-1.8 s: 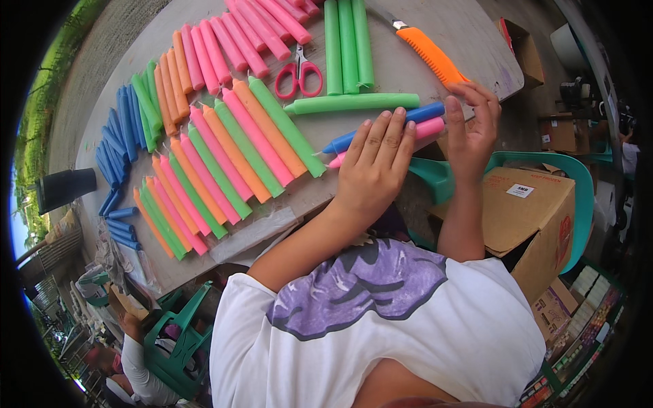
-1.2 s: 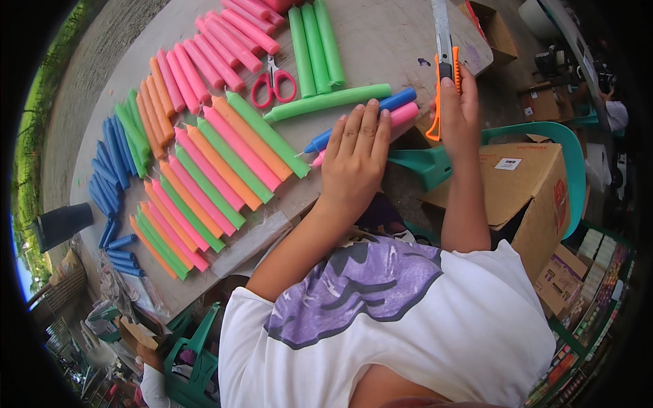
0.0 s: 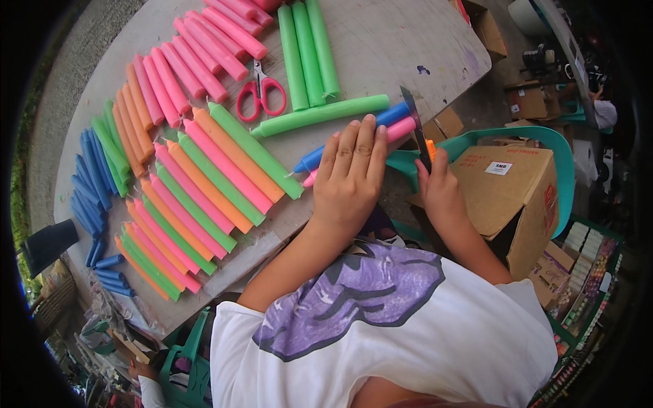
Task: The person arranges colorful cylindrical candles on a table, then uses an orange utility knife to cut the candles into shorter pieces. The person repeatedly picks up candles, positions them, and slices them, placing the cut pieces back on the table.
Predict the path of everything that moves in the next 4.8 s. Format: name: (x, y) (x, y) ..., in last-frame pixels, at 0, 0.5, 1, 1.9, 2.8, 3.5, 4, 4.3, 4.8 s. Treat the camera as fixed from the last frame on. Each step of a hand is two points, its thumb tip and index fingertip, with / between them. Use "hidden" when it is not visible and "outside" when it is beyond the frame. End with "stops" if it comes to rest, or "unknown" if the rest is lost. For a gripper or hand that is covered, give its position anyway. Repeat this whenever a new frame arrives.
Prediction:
orange utility knife: (422, 141) (428, 137) (424, 140) (413, 138) (440, 95) (401, 54) stops
blue candle: (352, 137) (350, 138) (347, 140) (343, 144) (242, 319) (118, 332) (116, 322) stops
pink candle: (360, 151) (359, 150) (357, 153) (351, 156) (257, 321) (119, 368) (115, 355) stops
green candle: (149, 268) (149, 268) (149, 268) (149, 268) (149, 268) (149, 268) (147, 273) (140, 273) (138, 287)
left hand: (372, 157)/(377, 128) (375, 155)/(376, 127) (375, 157)/(375, 130) (364, 157)/(370, 128) (271, 285)/(266, 280) (143, 280)/(132, 265) (157, 262)/(131, 258) (160, 259)/(131, 251) (158, 262)/(130, 250)
right hand: (414, 164)/(434, 150) (426, 168)/(446, 156) (420, 165)/(440, 156) (408, 162)/(429, 154) (443, 96)/(436, 97) (402, 67)/(416, 54) (401, 66)/(417, 51) unknown

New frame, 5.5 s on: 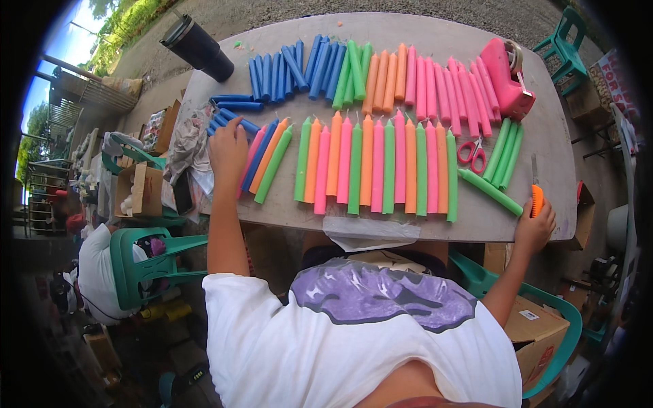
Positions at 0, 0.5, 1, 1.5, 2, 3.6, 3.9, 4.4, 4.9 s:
blue candle: (243, 121) (246, 123) (249, 124) (294, 147) (295, 151) (295, 155) (296, 156) (283, 150) (288, 133)
left hand: (244, 129)/(238, 119) (257, 114)/(232, 100) (254, 144)/(228, 112) (296, 173)/(292, 147) (291, 176)/(291, 153) (293, 202)/(295, 163) (293, 201)/(294, 170) (289, 183)/(282, 173) (308, 180)/(303, 168)

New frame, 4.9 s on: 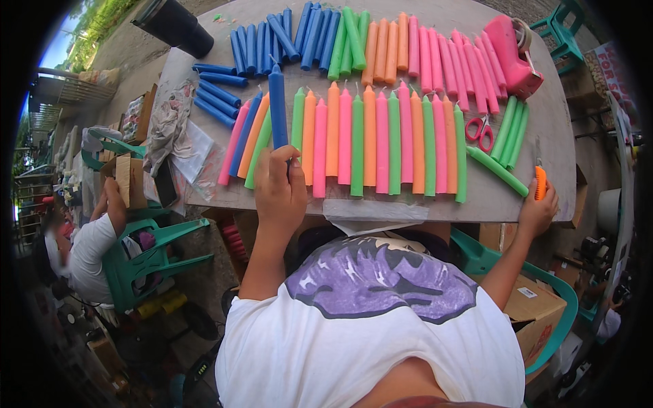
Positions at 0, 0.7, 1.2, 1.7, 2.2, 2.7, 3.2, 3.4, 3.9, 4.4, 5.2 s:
orange utility knife: (540, 174) (539, 175) (539, 175) (539, 174) (540, 175) (540, 175) (539, 174) (539, 174) (538, 172) (516, 156) (451, 119)
green candle: (297, 128) (279, 129) (276, 136) stops
orange candle: (308, 138) (292, 128) (288, 133) stops
pink candle: (319, 148) (311, 138) (305, 130) (299, 139) stops
blue candle: (278, 112) (309, 114) (321, 124) (321, 129) (321, 128) (220, 89) (189, 114) stops
blue candle: (214, 112) (214, 112) (214, 112) (214, 112) (214, 112) (214, 112) (214, 112) (212, 112) (202, 118) (299, 133) (307, 145)
left hand: (302, 164)/(296, 151) (314, 160)/(315, 134) (326, 183)/(324, 145) (322, 182)/(323, 151) (320, 182)/(322, 154) (222, 132)/(214, 113) (207, 123)/(201, 128) (222, 112)/(210, 127) (215, 122)/(199, 134) (308, 164)/(293, 142) (320, 179)/(312, 142)

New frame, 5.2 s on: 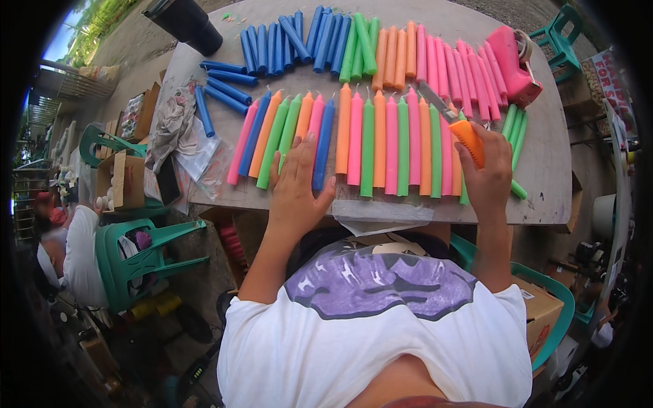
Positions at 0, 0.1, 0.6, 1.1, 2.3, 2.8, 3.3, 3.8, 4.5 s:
orange utility knife: (457, 125) (399, 142) (354, 146) (353, 146) (419, 160) (430, 164) (429, 169) (431, 170) (426, 172)
blue candle: (204, 111) (204, 111) (204, 111) (204, 111) (204, 111) (196, 100) (207, 108) stops
blue candle: (323, 144) (326, 145) (324, 144) (322, 141) (211, 121) (227, 116) stops
blue candle: (233, 76) (233, 76) (233, 76) (233, 76) (233, 76) (233, 76) (237, 78) (299, 89) (331, 134)
left hand: (329, 180)/(322, 143) (322, 189)/(312, 145) (322, 195)/(324, 162) (323, 192)/(323, 163) (221, 127)/(207, 135) (232, 104)/(223, 98) (236, 85)/(250, 75) (288, 142)/(289, 143) (329, 181)/(334, 150)
right hand: (462, 148)/(477, 130) (413, 157)/(422, 133) (366, 164)/(372, 140) (365, 164)/(371, 140) (425, 178)/(438, 155) (436, 184)/(449, 163) (434, 188)/(447, 167) stops

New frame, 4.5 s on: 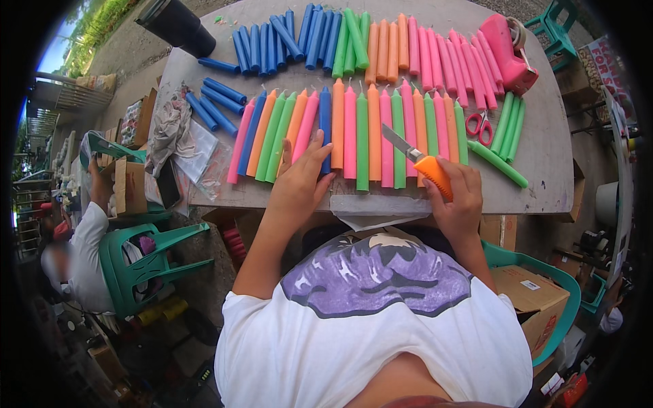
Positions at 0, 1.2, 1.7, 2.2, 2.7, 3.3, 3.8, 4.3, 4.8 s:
orange utility knife: (422, 163) (418, 162) (402, 162) (404, 163) (403, 163) (403, 164) stops
blue candle: (324, 130) (209, 93) stops
blue candle: (255, 49) (249, 47) (326, 127) (326, 125) (327, 123) (326, 122) (326, 127) (322, 129) (315, 138)
left hand: (326, 177)/(329, 146) (254, 54)/(241, 48) (329, 171)/(316, 139) (329, 176)/(323, 136) (328, 175)/(325, 136) (329, 174)/(325, 137) (331, 178)/(326, 145) (323, 173)/(318, 149) (308, 179)/(295, 186)
right hand: (428, 181)/(441, 159) (425, 182)/(436, 159) (411, 181)/(421, 155) (413, 182)/(423, 156) unknown

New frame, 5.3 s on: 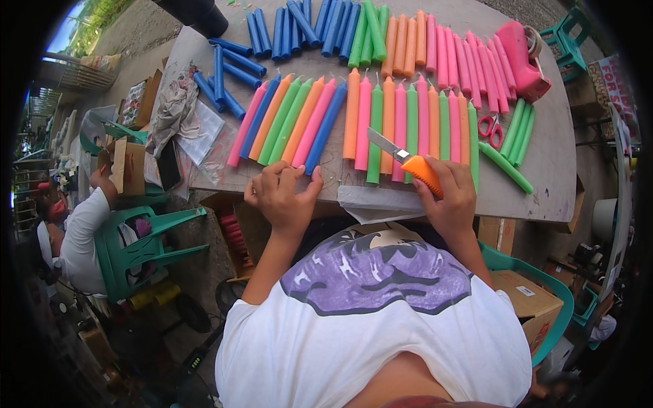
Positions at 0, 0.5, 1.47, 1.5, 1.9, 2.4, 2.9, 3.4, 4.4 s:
orange utility knife: (410, 162) (410, 162) (422, 172) (423, 173) (431, 172) (391, 194) (416, 180) (370, 197) (374, 188)
pink candle: (313, 122) (313, 122) (319, 153) (319, 156) (351, 226) (320, 227) (308, 197) (306, 197) (295, 192)
blue candle: (325, 128) (325, 128) (331, 146) (330, 151) (364, 225) (318, 204) (294, 181) (307, 178) (303, 176)
left hand: (316, 171)/(299, 176) (314, 170)/(299, 178) (323, 177)/(341, 171) (324, 181)/(341, 175) (376, 247)/(379, 247) (276, 204)/(290, 195) (299, 177)/(293, 173) (271, 152)/(277, 147) (292, 162)/(288, 158)
right hand: (419, 182)/(429, 158) (418, 183)/(428, 158) (427, 191)/(440, 168) (428, 192)/(442, 169) (429, 193)/(447, 169) (381, 221)/(388, 198) (397, 201)/(402, 187) (348, 235)/(358, 194) (347, 228)/(348, 193)

